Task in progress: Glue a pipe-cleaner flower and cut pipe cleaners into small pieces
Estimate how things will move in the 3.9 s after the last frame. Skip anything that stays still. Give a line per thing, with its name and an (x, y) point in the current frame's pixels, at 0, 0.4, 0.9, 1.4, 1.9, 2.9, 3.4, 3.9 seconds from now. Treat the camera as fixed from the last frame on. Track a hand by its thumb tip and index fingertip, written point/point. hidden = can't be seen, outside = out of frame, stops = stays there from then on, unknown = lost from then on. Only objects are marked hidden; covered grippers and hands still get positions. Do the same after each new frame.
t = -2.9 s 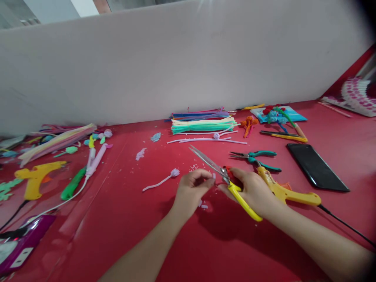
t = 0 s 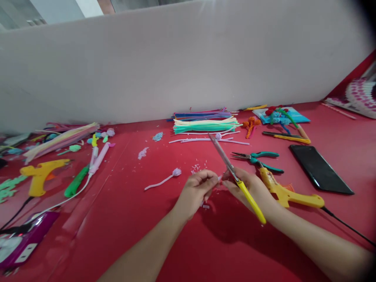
yellow-handled scissors: (236, 178) (238, 179) (225, 179) (224, 182) (224, 181) (227, 179) (224, 182) (224, 181)
small lilac pipe-cleaner piece: (220, 179) (210, 173) (198, 167) (193, 165) (193, 165) (200, 165) (193, 161) (193, 162)
left hand: (217, 178)/(219, 183) (223, 188)/(225, 189) (200, 170)/(199, 171) (197, 169)/(194, 170) (197, 167)/(195, 169) (200, 168)/(200, 168) (195, 167)/(194, 166) (195, 167)/(194, 166)
right hand: (227, 183)/(228, 185) (228, 185)/(232, 190) (224, 187)/(233, 184) (223, 188)/(234, 187) (224, 188)/(235, 188) (225, 184)/(235, 185) (222, 188)/(233, 189) (223, 188)/(234, 189)

